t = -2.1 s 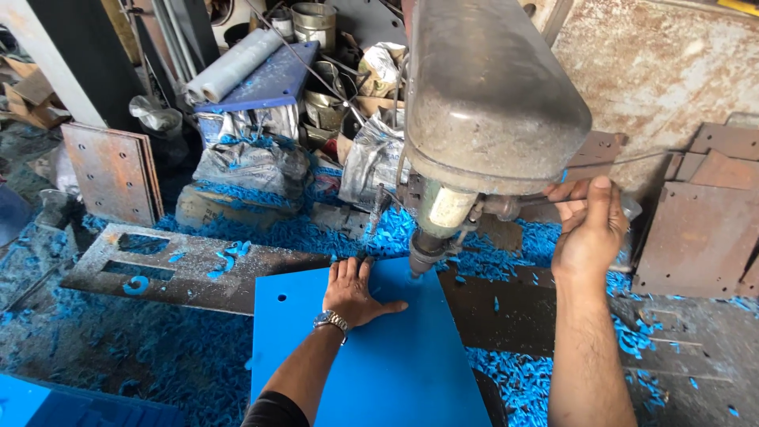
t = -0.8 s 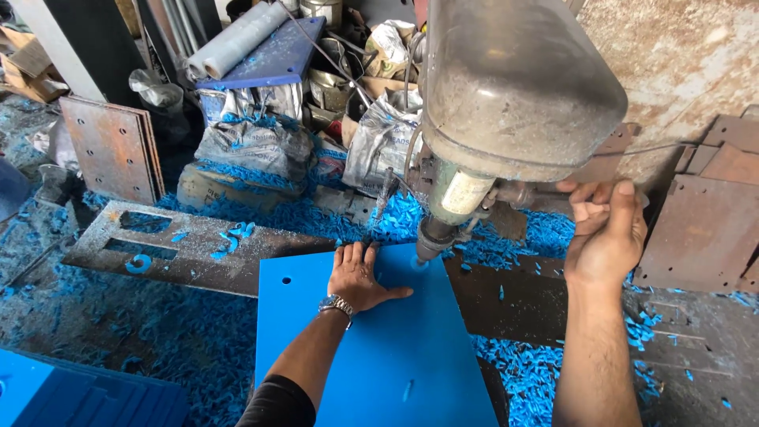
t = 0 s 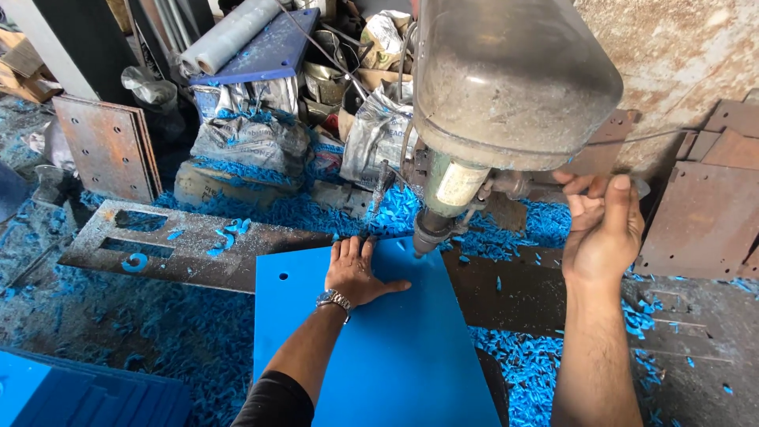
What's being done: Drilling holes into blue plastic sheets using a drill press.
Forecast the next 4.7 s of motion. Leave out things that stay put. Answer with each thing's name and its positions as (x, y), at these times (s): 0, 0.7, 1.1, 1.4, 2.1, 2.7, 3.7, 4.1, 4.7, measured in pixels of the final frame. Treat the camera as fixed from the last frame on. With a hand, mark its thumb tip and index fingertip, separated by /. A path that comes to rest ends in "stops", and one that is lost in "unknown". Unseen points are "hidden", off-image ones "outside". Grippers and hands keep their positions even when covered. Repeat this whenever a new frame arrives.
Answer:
drill press feed handle with black knob: (550, 184) (559, 186) (556, 189) (557, 191) (560, 184) (554, 192) (556, 192) (554, 200) (552, 198)
right hand: (625, 181)/(601, 198) (637, 185)/(607, 191) (626, 194)/(604, 202) (626, 196)/(602, 206) (630, 198)/(605, 202) (624, 210)/(599, 216) (627, 206)/(597, 212) (617, 223)/(591, 230) (620, 216)/(592, 227)

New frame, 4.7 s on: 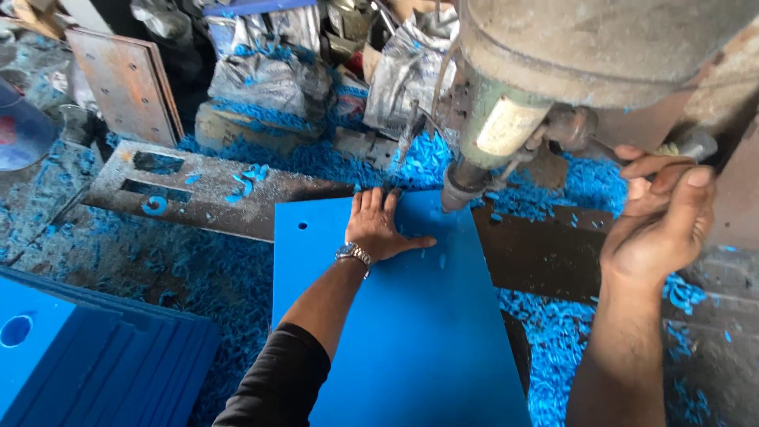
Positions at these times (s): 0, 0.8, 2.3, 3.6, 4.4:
blue plastic sheet with corner holes: (389, 308) (387, 311) (388, 311) (394, 318) (308, 317)
drill press feed handle with black knob: (612, 155) (604, 159) (595, 122) (647, 96) (647, 96)
left hand: (431, 244)/(393, 190) (431, 246)/(392, 191) (431, 248)/(392, 193) outside/(386, 405) (189, 409)/(191, 384)
right hand: (707, 176)/(665, 190) (694, 190)/(654, 203) (735, 106)/(710, 72) (488, 399)/(515, 401) (429, 304)/(445, 266)

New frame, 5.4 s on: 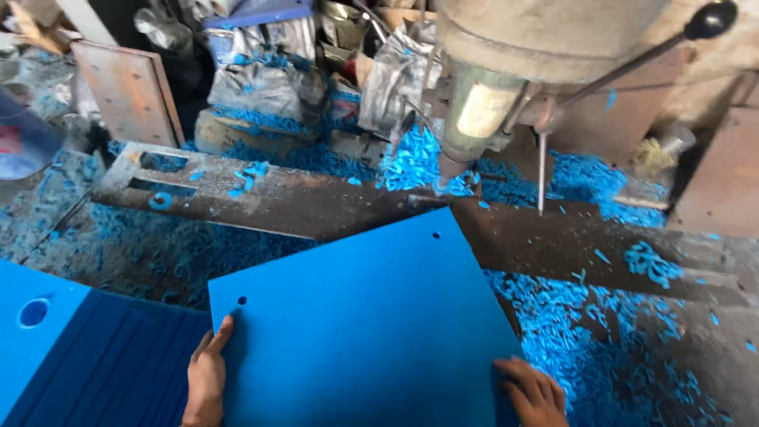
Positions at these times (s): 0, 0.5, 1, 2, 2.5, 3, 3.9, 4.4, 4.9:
blue plastic sheet with corner holes: (362, 338) (378, 308) stops
drill press feed handle with black knob: (617, 75) (617, 75) (617, 75) (617, 75) (580, 159) (537, 159) hidden hidden hidden
left hand: (225, 320)/(221, 331) (252, 280)/(249, 284) (292, 252)/(277, 243) (439, 236)/(404, 186) stops
right hand: (502, 396)/(498, 384) (490, 399)/(509, 341) (481, 402)/(500, 344) unknown

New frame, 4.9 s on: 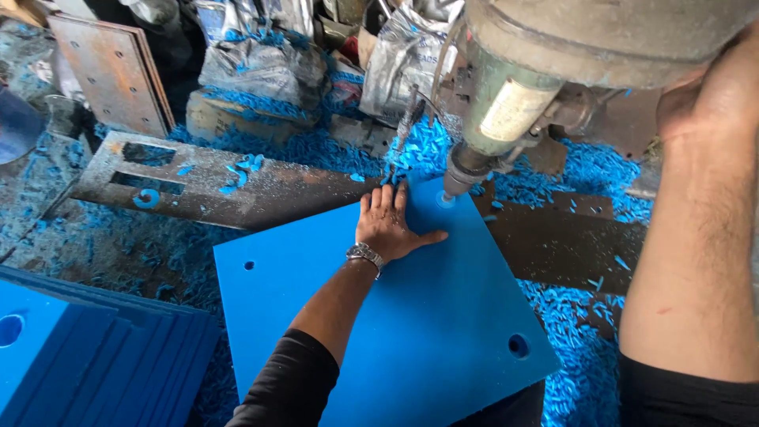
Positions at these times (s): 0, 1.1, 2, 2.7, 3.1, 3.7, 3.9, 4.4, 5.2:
drill press feed handle with black knob: hidden (614, 97) (624, 101) (634, 99) (635, 104) (631, 107) (633, 111) (635, 114) (633, 120)

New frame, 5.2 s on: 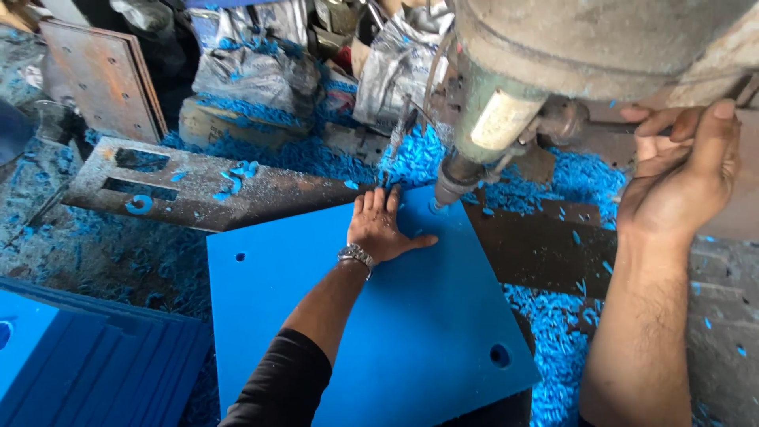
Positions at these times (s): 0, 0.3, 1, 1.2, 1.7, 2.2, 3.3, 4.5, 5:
drill press feed handle with black knob: (619, 127) (617, 128) (612, 134) (609, 135) (610, 140) (606, 146) (607, 148) (591, 156) (579, 161)
right hand: (729, 113)/(688, 128) (727, 120)/(685, 141) (720, 136)/(683, 154) (722, 135)/(682, 151) (711, 151)/(671, 164) (708, 161)/(665, 177) (703, 181)/(659, 196) (688, 202)/(647, 209) (584, 113)/(545, 148)

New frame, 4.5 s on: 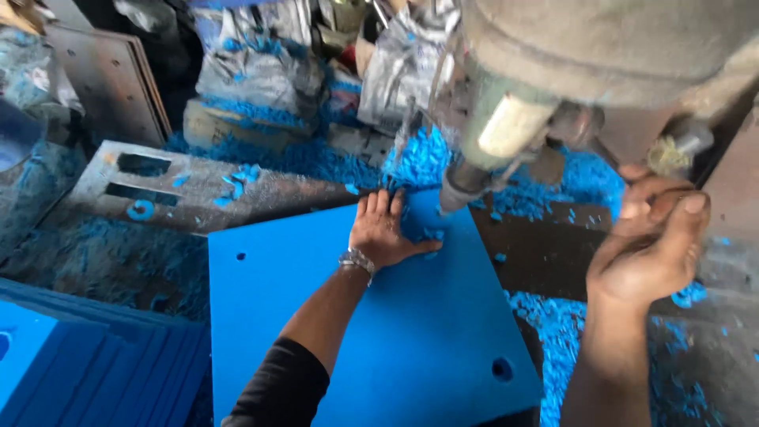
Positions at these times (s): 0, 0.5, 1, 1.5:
blue plastic sheet with corner holes: (368, 320) (372, 320) (366, 336) (363, 334)
drill press feed handle with black knob: (610, 159) (593, 161) (665, 85) (665, 85)
left hand: (437, 243)/(399, 185) (441, 249)/(402, 191) (459, 272)/(420, 210) (586, 418)/(582, 392)
right hand: (709, 204)/(665, 210) (596, 109)/(556, 144) (531, 357)/(524, 353) (564, 398)/(556, 395)

